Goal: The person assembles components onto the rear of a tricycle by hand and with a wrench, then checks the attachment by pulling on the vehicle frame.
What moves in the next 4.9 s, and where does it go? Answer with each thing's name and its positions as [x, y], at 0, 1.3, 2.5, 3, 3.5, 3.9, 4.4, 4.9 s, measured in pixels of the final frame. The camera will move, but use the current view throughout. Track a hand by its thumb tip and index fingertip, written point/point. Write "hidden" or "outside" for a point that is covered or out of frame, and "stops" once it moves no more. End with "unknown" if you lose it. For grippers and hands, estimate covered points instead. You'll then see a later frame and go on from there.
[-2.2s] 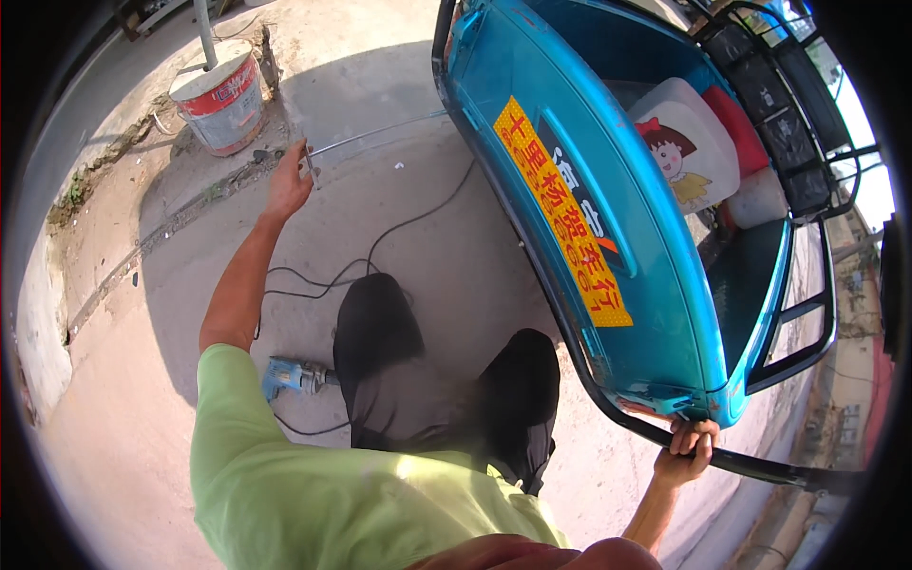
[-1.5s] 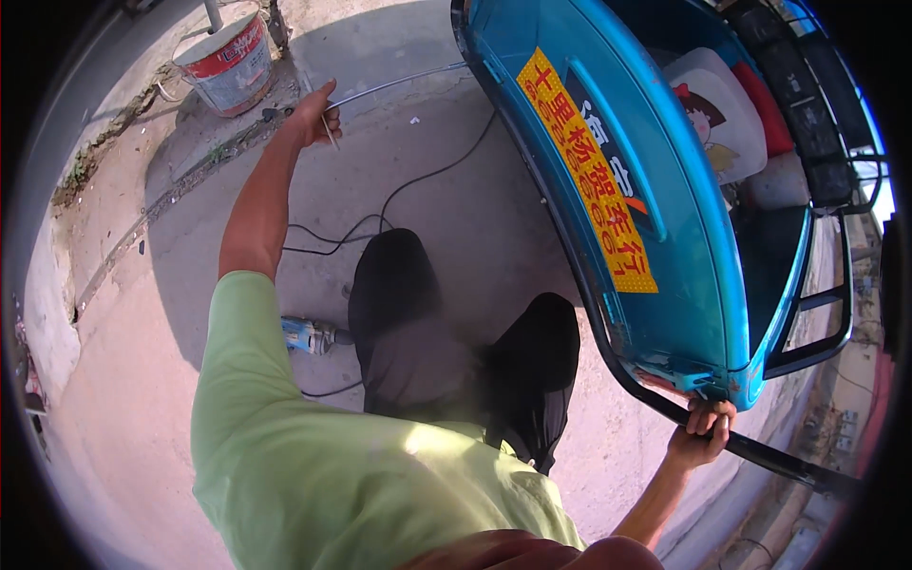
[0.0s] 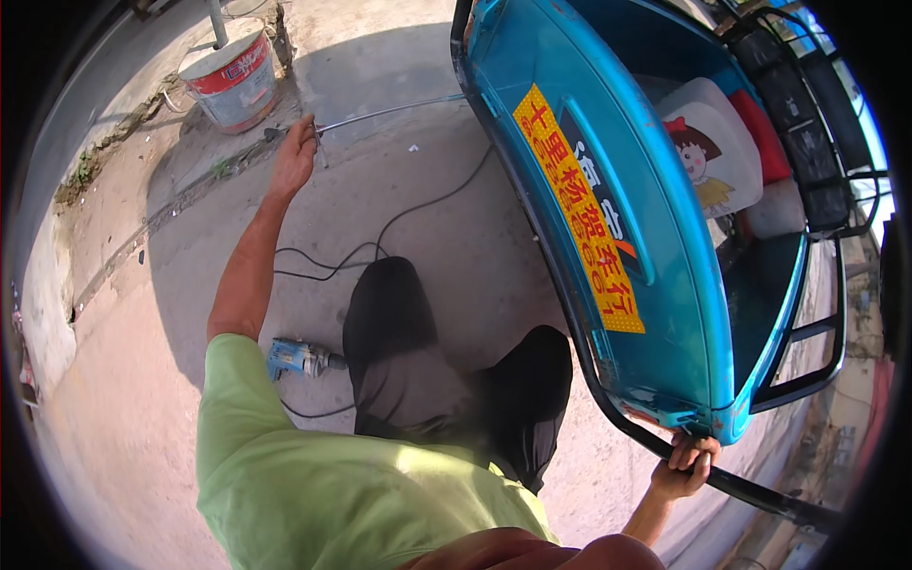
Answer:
left hand: [315, 136]/[313, 117] [321, 125]/[330, 149] [337, 113]/[329, 140] [314, 118]/[324, 122] [314, 123]/[324, 139] [298, 137]/[295, 115] [331, 132]/[324, 127] [320, 111]/[306, 141]

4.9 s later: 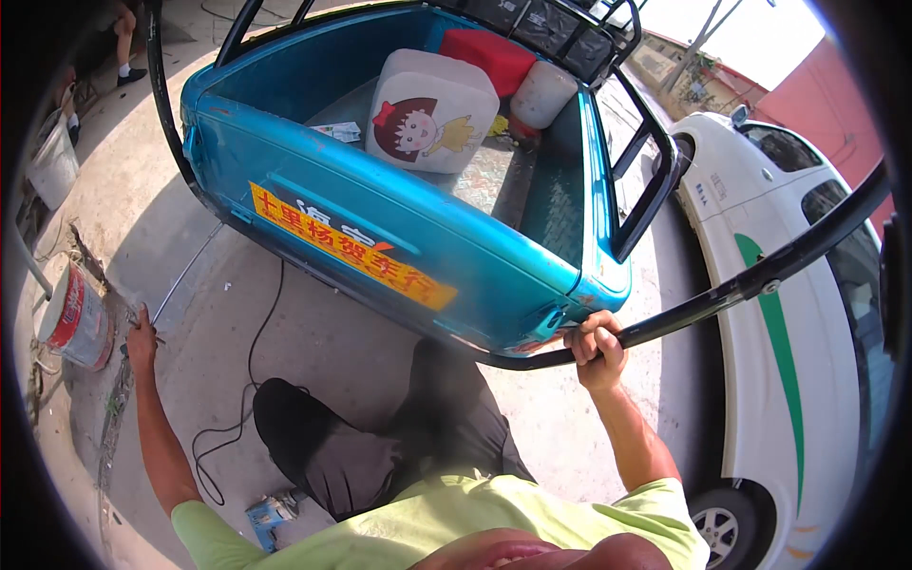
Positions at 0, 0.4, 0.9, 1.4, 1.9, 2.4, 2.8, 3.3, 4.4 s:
left hand: [143, 306]/[150, 336] [147, 325]/[150, 340] [143, 308]/[161, 327] [146, 318]/[148, 323] [167, 332]/[148, 318] [155, 298]/[165, 327] [150, 302]/[161, 322] [149, 291]/[166, 319] [146, 306]/[163, 320]
right hand: [605, 331]/[588, 329] [608, 336]/[591, 334] [622, 337]/[603, 336] [616, 330]/[601, 330] [621, 329]/[603, 330] [627, 323]/[609, 325] [618, 323]/[602, 323] stops

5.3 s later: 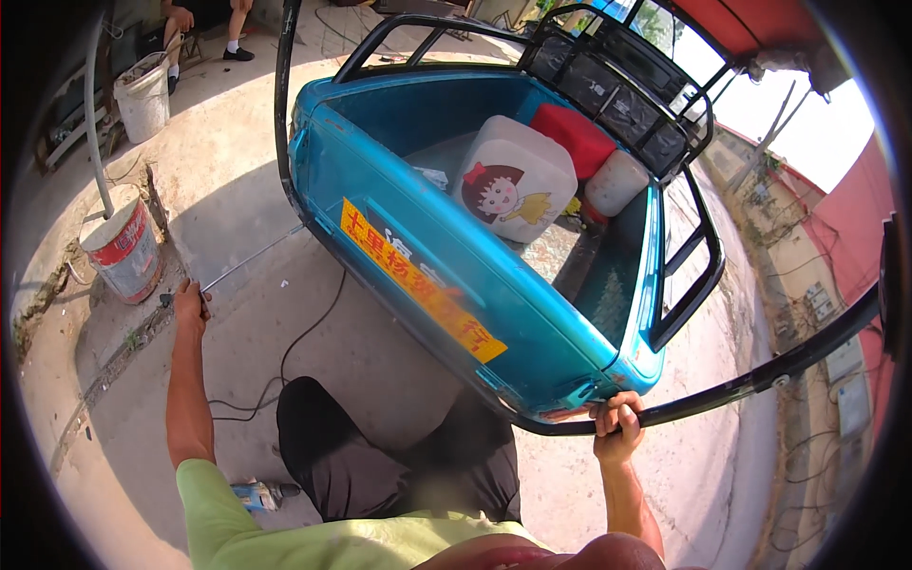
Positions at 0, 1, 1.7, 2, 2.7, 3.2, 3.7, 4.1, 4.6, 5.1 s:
left hand: [194, 283]/[196, 278] [196, 269]/[202, 298] [183, 272]/[200, 282] [189, 275]/[210, 291] [191, 274]/[198, 286] [190, 281]/[189, 270] [202, 265]/[196, 260] [198, 251]/[204, 281] [189, 268]/[199, 267] [197, 273]/[204, 287]

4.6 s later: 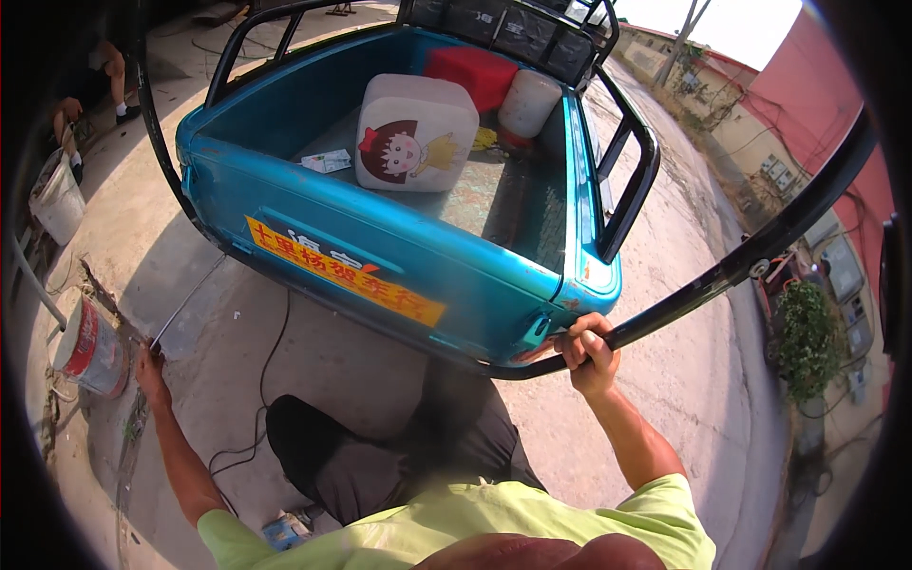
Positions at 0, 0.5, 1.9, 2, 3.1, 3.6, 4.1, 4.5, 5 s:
left hand: [141, 345]/[150, 339] [153, 345]/[164, 355] [154, 348]/[139, 340] [150, 349]/[136, 342] [141, 349]/[151, 349] [138, 342]/[155, 354] [142, 346]/[158, 354] [154, 351]/[165, 358] [150, 361]/[146, 350]

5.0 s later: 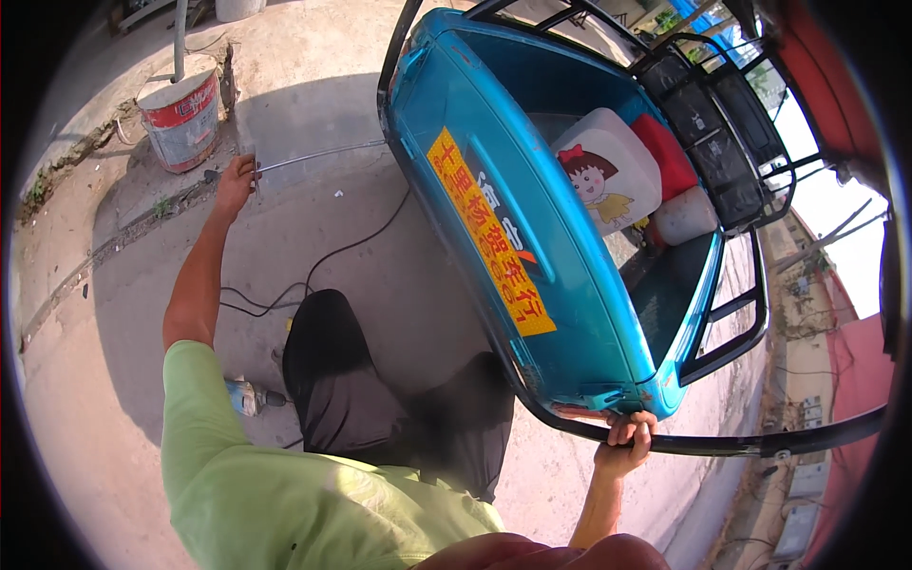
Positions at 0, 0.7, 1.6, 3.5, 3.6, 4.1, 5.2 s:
left hand: [252, 169]/[253, 158] [275, 180]/[267, 175] [270, 175]/[260, 189] [245, 176]/[253, 185] [240, 176]/[245, 183] [244, 181]/[247, 159] [260, 155]/[251, 190]
right hand: [648, 425]/[637, 416] [626, 442]/[631, 434] [530, 162]/[541, 148] [556, 133]/[538, 138] stops

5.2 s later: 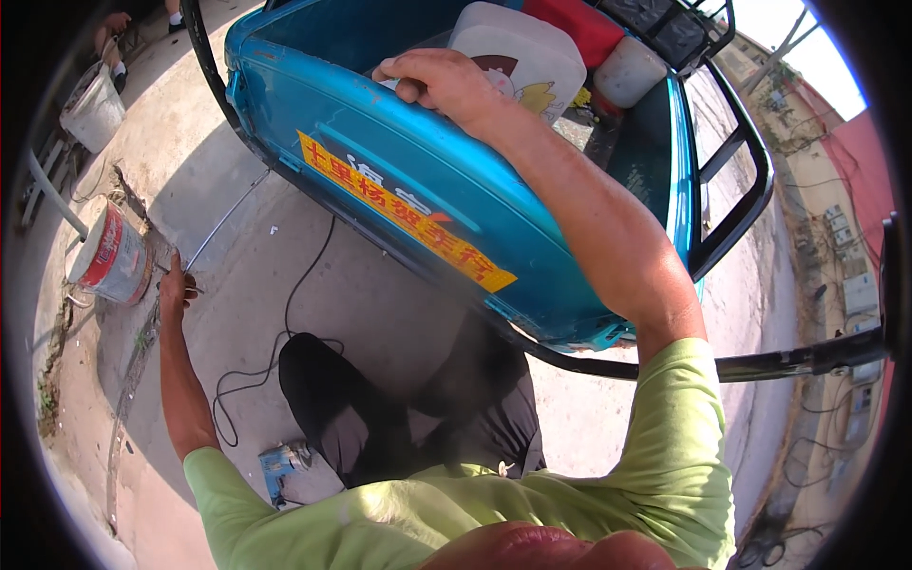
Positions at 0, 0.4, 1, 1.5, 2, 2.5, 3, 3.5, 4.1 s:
left hand: [176, 251]/[189, 284] [162, 262]/[179, 268] [165, 259]/[182, 270] [173, 263]/[185, 270] [172, 278]/[168, 263] [184, 264]/[172, 256] [171, 239]/[181, 270] [156, 266]/[174, 263] [172, 259]/[178, 253]
right hand: [390, 64]/[378, 80] [407, 30]/[411, 48] [410, 43]/[434, 18] [418, 34]/[429, 18] [401, 45]/[424, 19] [407, 47]/[421, 27] [396, 54]/[405, 38] [395, 55]/[389, 49] [415, 51]/[405, 52]

